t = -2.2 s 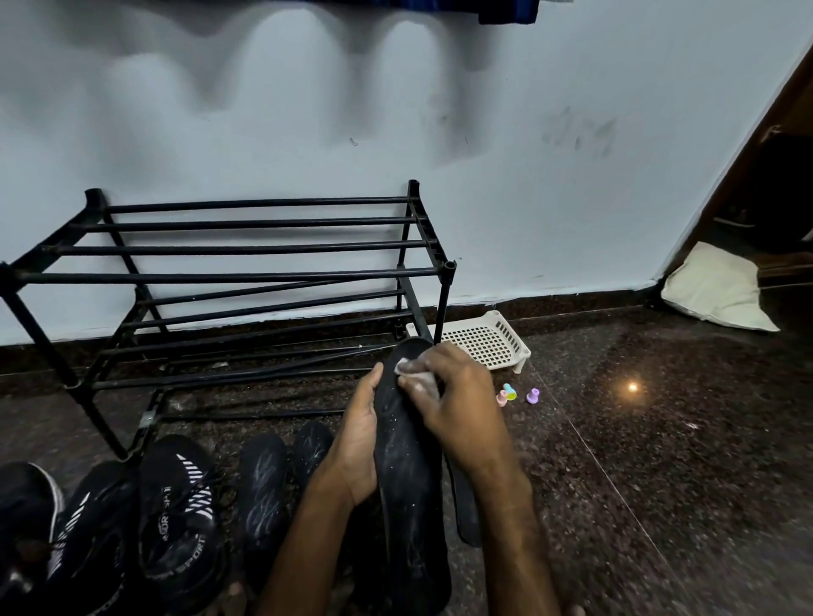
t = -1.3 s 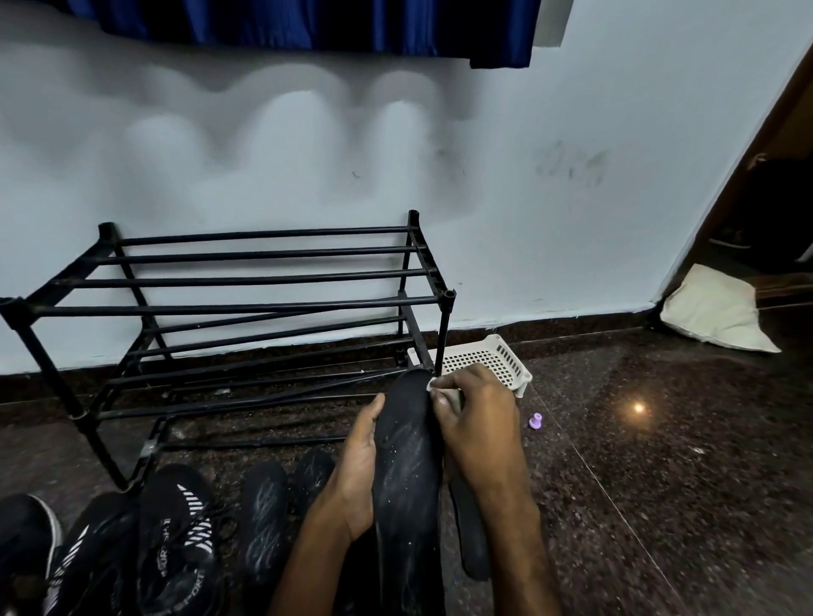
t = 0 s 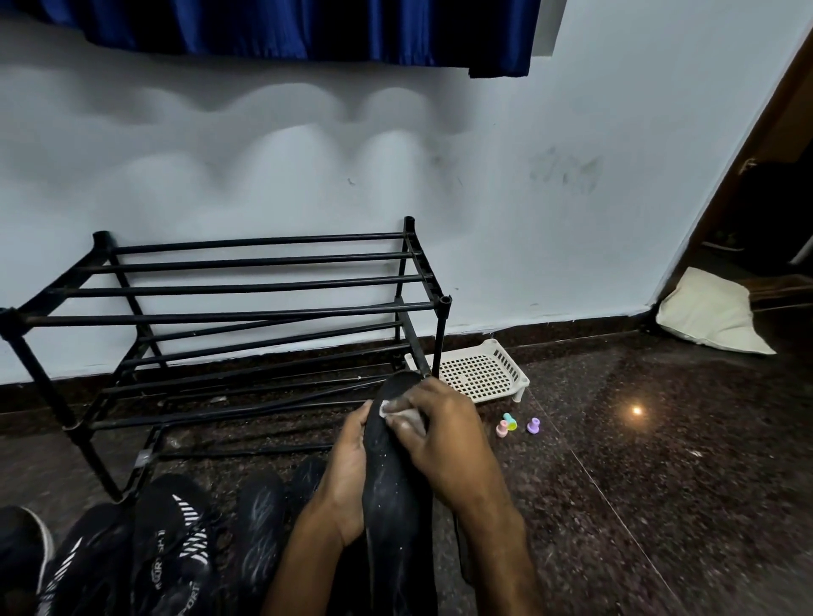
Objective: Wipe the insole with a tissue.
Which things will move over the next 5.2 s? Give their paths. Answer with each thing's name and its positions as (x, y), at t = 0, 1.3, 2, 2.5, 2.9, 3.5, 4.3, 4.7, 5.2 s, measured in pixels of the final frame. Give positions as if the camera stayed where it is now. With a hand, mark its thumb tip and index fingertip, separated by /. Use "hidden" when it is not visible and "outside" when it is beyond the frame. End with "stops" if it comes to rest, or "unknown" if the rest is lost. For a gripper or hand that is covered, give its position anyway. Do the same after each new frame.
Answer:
black insole: (399, 499) (408, 501) (410, 510) (401, 494) (402, 503) (396, 506) (404, 507) (409, 509) (400, 517)
white tissue: (400, 415) (430, 387) (420, 387) (429, 393) (432, 407) (439, 423) (452, 399) (437, 388) (405, 406)
left hand: (386, 399)/(423, 419) (394, 398)/(436, 414) (398, 403)/(439, 422) (385, 393)/(435, 407) (386, 393)/(434, 412) (381, 396)/(436, 417) (391, 396)/(446, 422) (405, 399)/(449, 420) (400, 397)/(437, 417)
right hand: (393, 414)/(387, 407) (421, 387)/(420, 376) (410, 391)/(407, 379) (420, 399)/(419, 387) (414, 407)/(414, 397) (425, 423)/(422, 414) (446, 400)/(441, 390) (431, 389)/(430, 379) (396, 407)/(391, 394)

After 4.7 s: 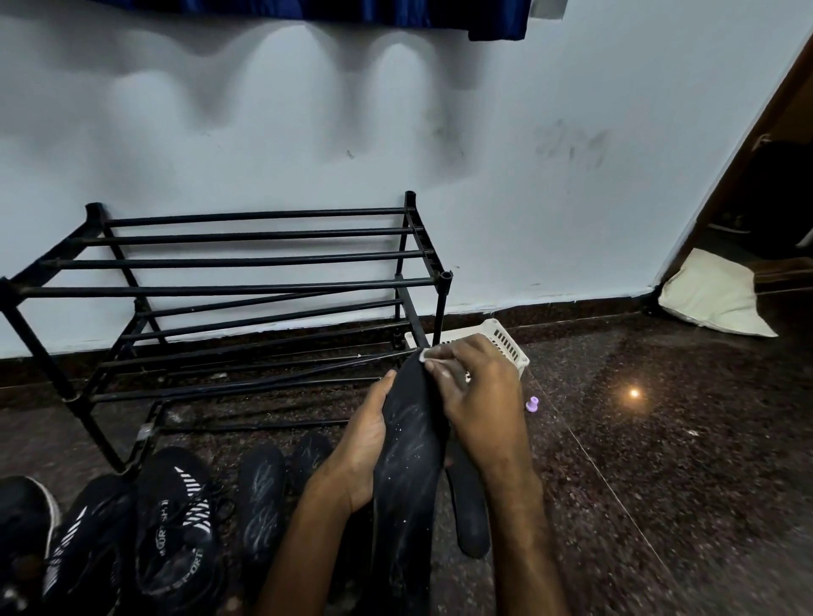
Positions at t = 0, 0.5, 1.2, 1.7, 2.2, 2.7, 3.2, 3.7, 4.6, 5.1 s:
black insole: (406, 480) (397, 487) (405, 472) (398, 472) (396, 473) (397, 466) (386, 476) (382, 465) (398, 463) (395, 465)
white tissue: (436, 362) (403, 379) (455, 362) (443, 392) (434, 381) (441, 378) (423, 404) (413, 423) (421, 389) (417, 408)
left hand: (404, 373)/(447, 394) (399, 371)/(436, 391) (395, 369)/(447, 398) (387, 368)/(439, 391) (387, 369)/(435, 388) (367, 377)/(431, 400) (367, 389)/(420, 414) (362, 382)/(418, 403) (370, 380)/(427, 399) (372, 381)/(432, 400)
right hand: (430, 363)/(429, 353) (394, 381)/(390, 368) (447, 362)/(445, 352) (432, 392)/(431, 387) (418, 381)/(419, 374) (423, 369)/(426, 363) (413, 403)/(412, 394) (400, 425)/(401, 422) (413, 393)/(411, 385) (407, 411)/(406, 403)

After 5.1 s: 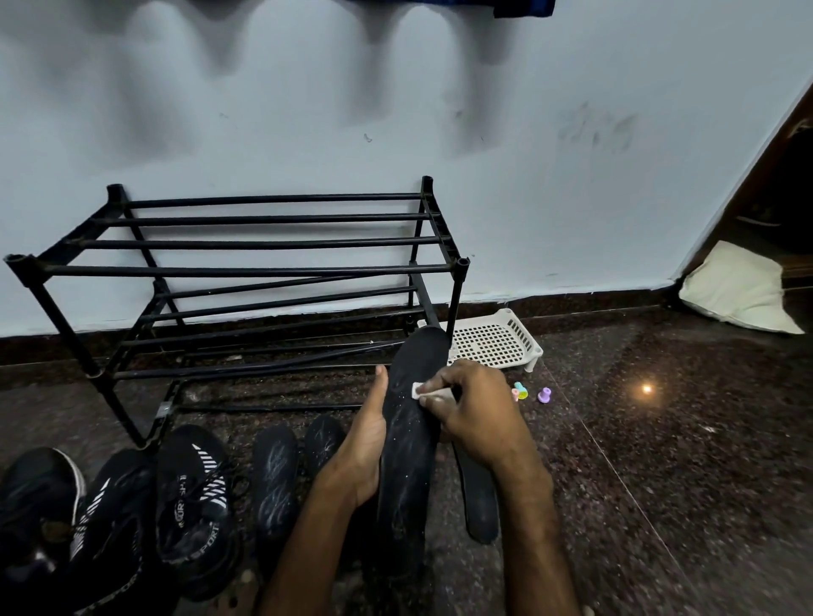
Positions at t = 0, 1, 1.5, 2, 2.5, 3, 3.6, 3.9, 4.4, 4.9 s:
black insole: (409, 448) (407, 446) (416, 446) (403, 442) (394, 432) (374, 435) (369, 442) (371, 455) (382, 459) (388, 457)
white tissue: (432, 394) (414, 386) (446, 362) (423, 391) (457, 384) (450, 393) (401, 398) (421, 385) (422, 401) (432, 376)
left hand: (387, 366)/(447, 386) (388, 365)/(441, 386) (399, 368)/(451, 385) (388, 359)/(448, 386) (373, 354)/(434, 390) (356, 360)/(411, 394) (352, 366)/(412, 396) (356, 372)/(415, 412) (374, 376)/(425, 413) (379, 376)/(428, 413)
right hand: (422, 396)/(421, 389) (397, 386)/(399, 374) (431, 364)/(431, 351) (412, 393)/(411, 383) (450, 378)/(451, 371) (443, 386)/(445, 377) (392, 394)/(388, 385) (411, 384)/(406, 375) (413, 400)/(411, 391) (423, 381)/(421, 370)

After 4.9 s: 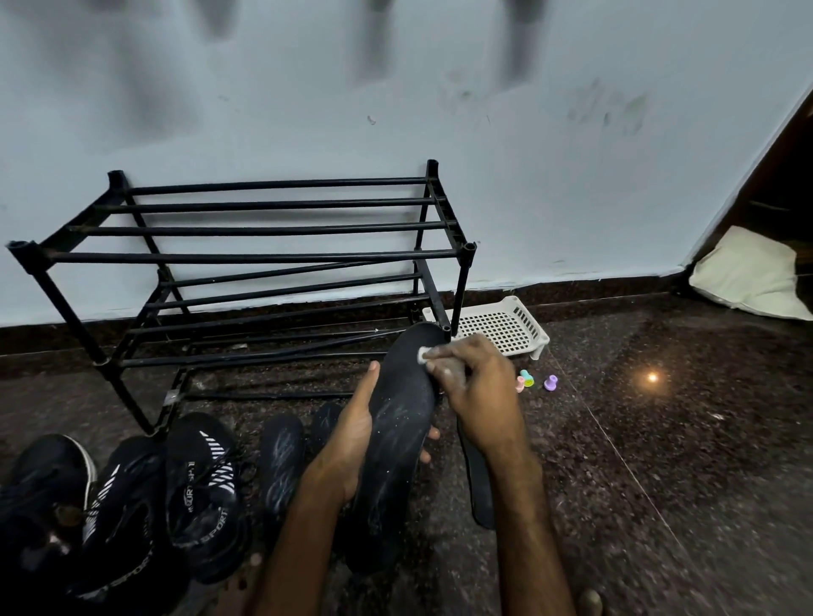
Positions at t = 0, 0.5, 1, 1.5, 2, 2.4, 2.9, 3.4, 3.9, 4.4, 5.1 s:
black insole: (394, 443) (394, 424) (403, 424) (395, 427) (389, 421) (388, 413) (378, 413) (377, 412) (377, 414) (380, 422) (382, 435)
white tissue: (438, 362) (450, 358) (450, 352) (404, 372) (418, 395) (418, 386) (429, 393) (433, 397) (435, 387) (444, 385) (429, 383)
left hand: (384, 362)/(435, 399) (367, 358)/(438, 392) (392, 358)/(440, 400) (376, 357)/(439, 386) (358, 356)/(432, 390) (359, 353)/(421, 383) (350, 355)/(406, 380) (347, 361)/(401, 391) (350, 362)/(404, 389) (359, 365)/(410, 394) (365, 373)/(418, 412)
right hand: (429, 367)/(427, 356) (434, 344)/(437, 342) (440, 352)/(440, 340) (397, 379)/(392, 369) (403, 401)/(406, 397) (405, 385)/(412, 386) (421, 387)/(425, 386) (427, 380)/(430, 382) (427, 374)/(430, 370) (438, 379)/(440, 368) (422, 379)/(422, 370)

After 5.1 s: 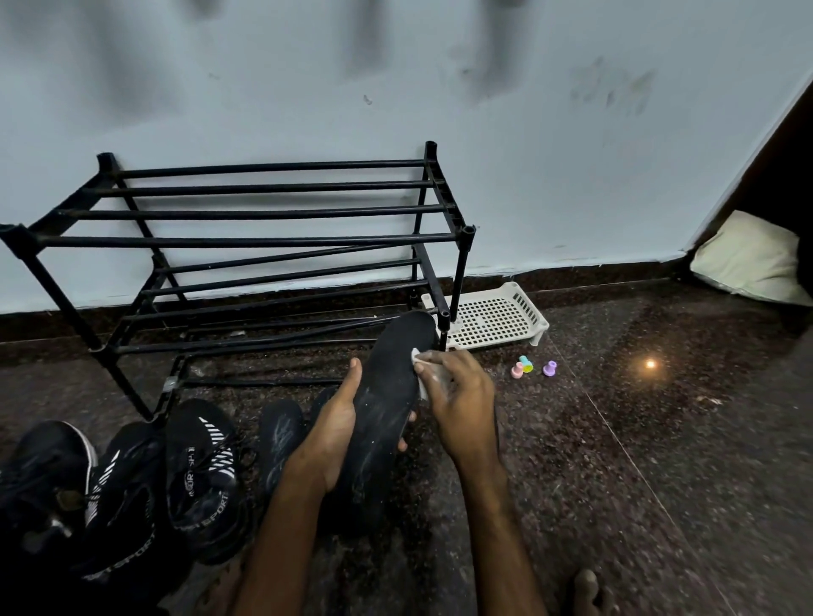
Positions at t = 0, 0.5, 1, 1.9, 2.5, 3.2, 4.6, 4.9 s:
black insole: (380, 419) (378, 408) (381, 398) (386, 397) (395, 406) (399, 420) (381, 415) (376, 418)
white tissue: (427, 368) (413, 388) (406, 381) (402, 391) (390, 366) (452, 334) (429, 362) (464, 359)
left hand: (363, 358)/(416, 397) (354, 352)/(406, 374) (342, 352)/(409, 367) (346, 349)/(419, 368) (360, 353)/(423, 368) (378, 357)/(438, 392) (356, 358)/(416, 389) (350, 361)/(413, 389)
right hand: (420, 364)/(420, 355) (399, 390)/(400, 387) (389, 381)/(392, 377) (387, 397)/(391, 393) (376, 372)/(376, 367) (441, 339)/(440, 329) (422, 360)/(420, 349) (453, 350)/(455, 340)

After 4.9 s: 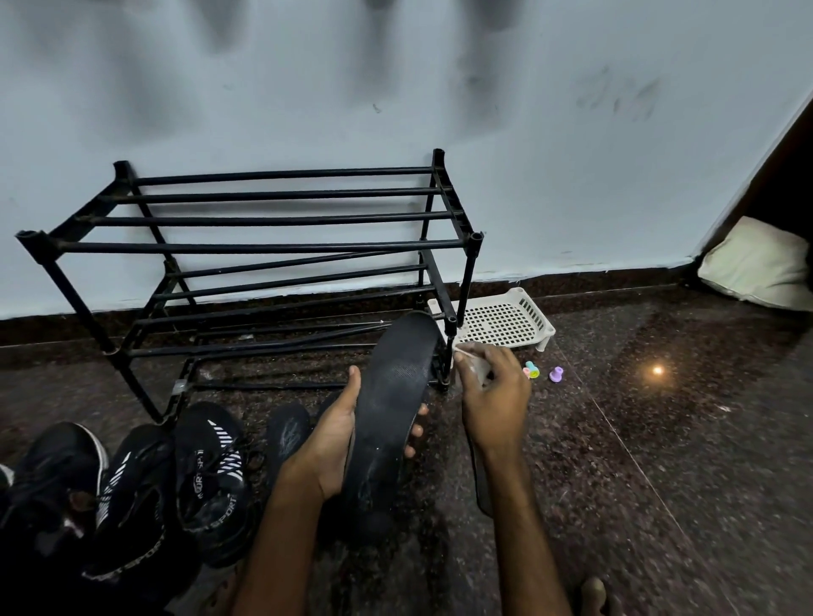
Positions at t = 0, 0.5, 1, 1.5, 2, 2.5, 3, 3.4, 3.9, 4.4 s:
black insole: (385, 423) (375, 418) (373, 419) (373, 415) (368, 408) (343, 377) (330, 363) (324, 366) (334, 364) (320, 366)
white tissue: (473, 365) (430, 388) (420, 406) (426, 420) (430, 457) (414, 412) (398, 417) (392, 427) (397, 409) (394, 426)
left hand: (359, 366)/(422, 394) (336, 363)/(401, 392) (345, 362)/(407, 394) (340, 366)/(401, 391) (325, 370)/(391, 384) (308, 368)/(375, 367) (299, 368)/(363, 356) (293, 371)/(358, 359) (305, 368)/(368, 359) (287, 365)/(332, 351)
right hand: (461, 355)/(464, 346) (420, 376)/(421, 373) (410, 391)/(411, 396) (417, 392)/(415, 415) (407, 438)/(407, 445) (392, 415)/(396, 417) (384, 417)/(387, 419) (373, 430)/(379, 431) (379, 409)/(383, 412) (374, 432)/(380, 433)

